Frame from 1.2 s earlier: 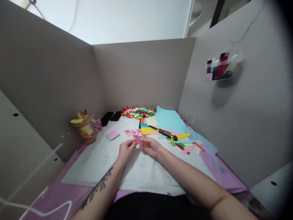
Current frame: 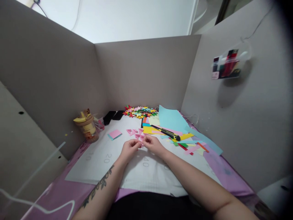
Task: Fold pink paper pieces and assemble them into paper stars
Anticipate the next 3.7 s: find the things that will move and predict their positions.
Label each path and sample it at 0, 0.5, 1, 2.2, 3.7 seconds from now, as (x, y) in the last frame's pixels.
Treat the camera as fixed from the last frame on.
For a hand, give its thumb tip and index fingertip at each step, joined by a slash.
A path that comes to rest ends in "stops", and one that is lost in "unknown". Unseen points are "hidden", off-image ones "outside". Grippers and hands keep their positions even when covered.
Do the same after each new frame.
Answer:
folded pink paper piece: (139, 141) (138, 143) (138, 142) (138, 140) (130, 139)
left hand: (141, 143)/(142, 145) (137, 140)/(137, 144) (143, 145)/(139, 138) (141, 143)/(137, 135) (128, 136)/(127, 137)

